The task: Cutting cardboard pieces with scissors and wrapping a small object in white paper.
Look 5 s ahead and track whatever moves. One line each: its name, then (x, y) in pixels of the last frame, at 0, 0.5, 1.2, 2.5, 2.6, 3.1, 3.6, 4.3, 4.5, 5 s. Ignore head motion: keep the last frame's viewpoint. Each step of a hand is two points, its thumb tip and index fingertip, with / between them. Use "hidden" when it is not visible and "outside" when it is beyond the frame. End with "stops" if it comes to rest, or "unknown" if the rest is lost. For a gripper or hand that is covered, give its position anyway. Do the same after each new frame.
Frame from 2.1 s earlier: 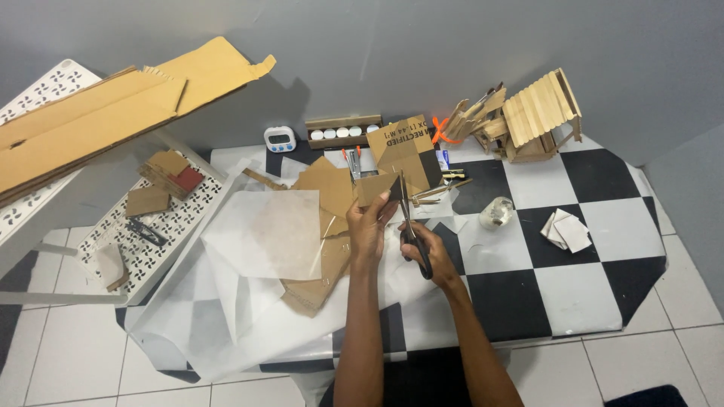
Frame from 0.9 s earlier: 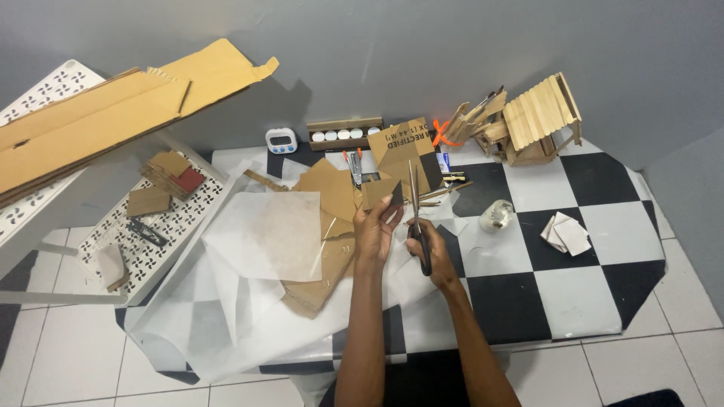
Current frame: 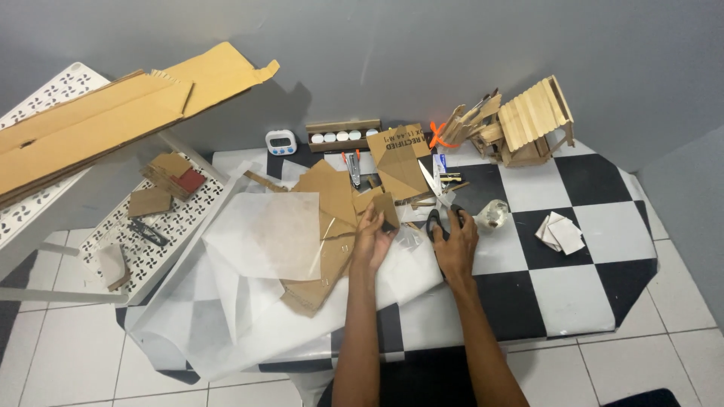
black-handled scissors: (440, 203) (441, 204) (450, 208) (459, 228) stops
small cardboard piece with white backing: (385, 210) (356, 222) (395, 231) (393, 242) stops
translucent white paper sheet: (264, 241) (264, 241) (264, 241) (264, 241) (258, 240) (273, 232) (318, 173) (389, 178) (402, 180) (407, 188)
left hand: (384, 212)/(377, 197) (338, 213)/(368, 198) (402, 234)/(415, 222) (283, 257)/(263, 240) (277, 264)/(252, 250) (288, 250)/(287, 237) (313, 239)/(324, 220) (301, 236)/(307, 220) (332, 242)/(330, 226) (330, 239)/(323, 232)
right hand: (436, 227)/(448, 211) (418, 267)/(418, 251) (435, 247)/(440, 237) (319, 269)/(315, 241) (307, 281)/(300, 247) (293, 267)/(292, 235) (376, 198)/(370, 186) (474, 168)/(467, 164) (480, 167)/(471, 160) (480, 169)/(470, 157)

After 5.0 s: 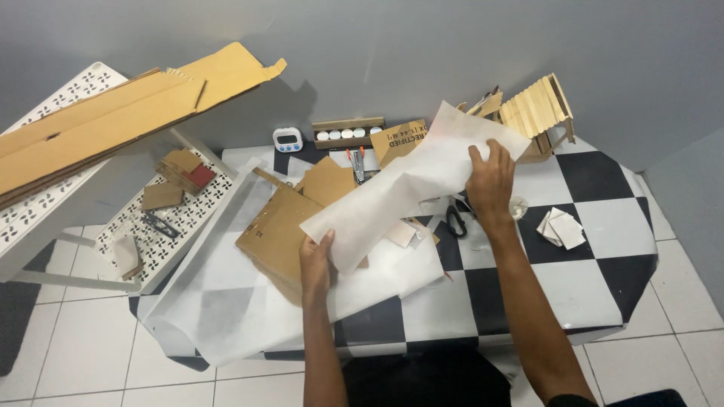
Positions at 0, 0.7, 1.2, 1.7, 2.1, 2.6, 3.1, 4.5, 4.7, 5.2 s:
translucent white paper sheet: (409, 181) (399, 176) (392, 201) (403, 201) (400, 173) (407, 167) (400, 161) (411, 186) (415, 180) (428, 169)
left hand: (333, 229)/(327, 224) (335, 224)/(306, 207) (330, 227)/(309, 209) (346, 192)/(365, 193) (350, 143)/(355, 145) (367, 146)/(372, 142) (374, 140)/(363, 133) (385, 131)/(382, 116) (382, 124)/(381, 97) (402, 117)/(393, 82)
right hand: (481, 163)/(472, 152) (422, 208)/(432, 205) (412, 186)/(429, 175) (441, 177)/(446, 145) (449, 163)/(465, 121) (452, 148)/(467, 116) (456, 139)/(458, 130) (470, 146)/(483, 118) (473, 145)/(489, 116) (482, 138)/(501, 112)

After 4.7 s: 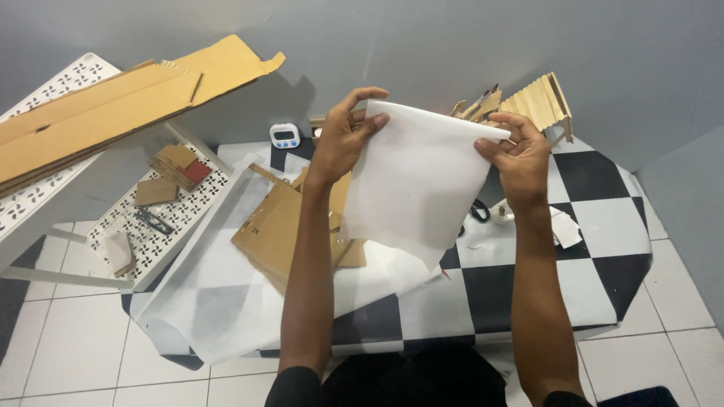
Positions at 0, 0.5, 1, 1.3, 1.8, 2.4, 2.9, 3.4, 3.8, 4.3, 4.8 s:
black-handled scissors: (476, 211) (476, 211) (476, 211) (476, 211) (476, 211) (476, 211) (476, 211) (451, 195) (456, 206) (452, 220) (454, 220)
translucent white paper sheet: (416, 179) (430, 168) (432, 152) (431, 157) (396, 178) (373, 171) (381, 179) (384, 142) (357, 66) (379, 127) (385, 131)
left hand: (383, 121)/(382, 94) (404, 114)/(395, 79) (385, 84)/(358, 78) (385, 95)/(387, 83) (395, 149)/(405, 124) (373, 168)/(355, 145) (400, 212)/(386, 195) (394, 166)/(368, 159) (393, 100)/(353, 88) (397, 153)/(363, 149) (413, 163)/(368, 152)
right hand: (474, 143)/(490, 115) (484, 136)/(503, 110) (458, 164)/(465, 137) (448, 166)/(464, 145) (450, 153)/(464, 113) (423, 162)/(419, 156) (427, 177)/(426, 173) (452, 219)/(464, 201) (456, 207)/(456, 192) (456, 259)/(428, 229) (456, 248)/(430, 220)

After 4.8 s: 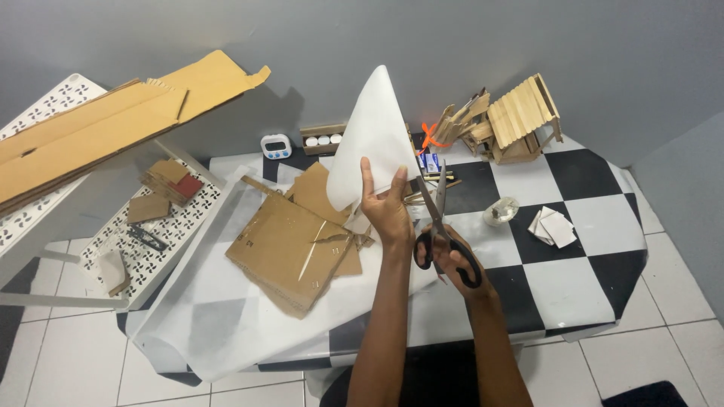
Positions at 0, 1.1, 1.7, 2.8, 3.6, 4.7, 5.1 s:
black-handled scissors: (439, 230) (432, 222) (441, 210) (400, 187) (437, 189) stops
translucent white paper sheet: (373, 138) (383, 159) (389, 168) (273, 228) (304, 190) (366, 208) (368, 181)
translucent white paper offcut: hidden hidden hidden (297, 254) (277, 227) stops
left hand: (403, 170)/(358, 160) (414, 199)/(378, 182) (417, 215)/(384, 192) (269, 245)/(262, 248) (320, 216)/(323, 210) (268, 218)/(298, 188) (336, 163)/(314, 132)
right hand: (449, 252)/(423, 225) (432, 232)/(417, 217) (440, 206)/(448, 197) (409, 202)/(409, 187) (405, 200)/(410, 192) (421, 202)/(419, 203) (434, 181)/(429, 180)

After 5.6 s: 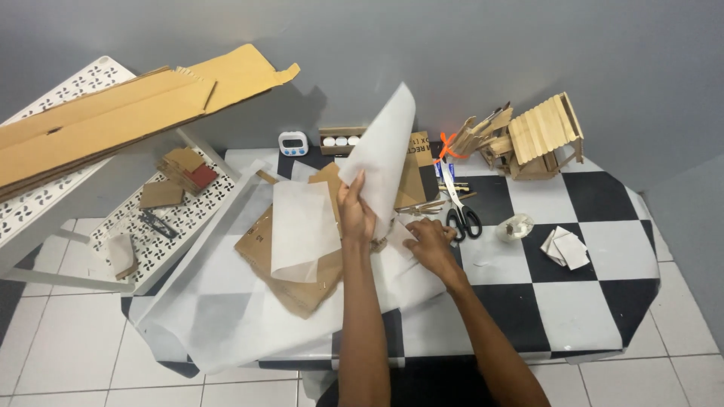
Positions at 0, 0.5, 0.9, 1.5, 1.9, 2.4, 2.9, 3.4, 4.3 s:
small cardboard piece with white backing: (400, 236) (426, 200) (407, 203) (392, 188) (428, 207) (427, 210) (424, 211) (421, 212) (417, 211)
translucent white paper sheet: (382, 153) (388, 178) (383, 177) (408, 214) (452, 194) (459, 201) (457, 203) stops
left hand: (363, 172)/(359, 163) (391, 203)/(385, 197) (400, 203)/(390, 197) (376, 193)/(369, 190) (412, 206)/(401, 197) (412, 208)/(408, 195) (411, 211)/(407, 194) (410, 208)/(408, 194) (405, 206)/(407, 195)
right hand: (406, 241)/(406, 229) (421, 207)/(417, 207) (419, 210)/(414, 214) (412, 236)/(402, 243) (427, 195)/(438, 183) (429, 202)/(445, 183) (424, 205)/(438, 191) (422, 204)/(437, 190) (423, 205)/(433, 196)

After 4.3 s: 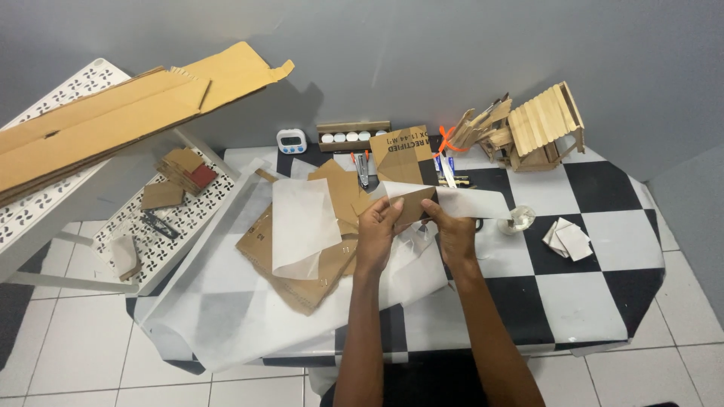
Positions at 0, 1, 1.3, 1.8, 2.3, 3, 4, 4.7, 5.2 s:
black-handled scissors: (449, 176) (449, 176) (449, 176) (449, 176) (449, 176) (449, 176) (449, 176) (459, 210) (459, 214)
small cardboard piece with white backing: (412, 206) (408, 208) (407, 208) (408, 209) (407, 210) (405, 210) (409, 206) (386, 202) (380, 205)
translucent white paper sheet: (452, 200) (451, 203) (450, 204) (450, 205) (450, 203) (448, 203) (448, 200) (422, 193) (416, 194)
left hand: (403, 201)/(405, 190) (405, 208)/(400, 193) (404, 209)/(392, 184) (401, 211)/(403, 197) (405, 216)/(401, 196) (412, 217)/(399, 194) (421, 216)/(409, 191) (394, 210)/(379, 187) (391, 212)/(373, 189)
right hand: (421, 200)/(431, 190) (425, 205)/(430, 196) (422, 202)/(426, 193) (422, 204)/(425, 197) (420, 205)/(427, 200) (416, 202)/(423, 200) (423, 199)/(429, 197) (455, 214)/(463, 212) (459, 215)/(462, 212)

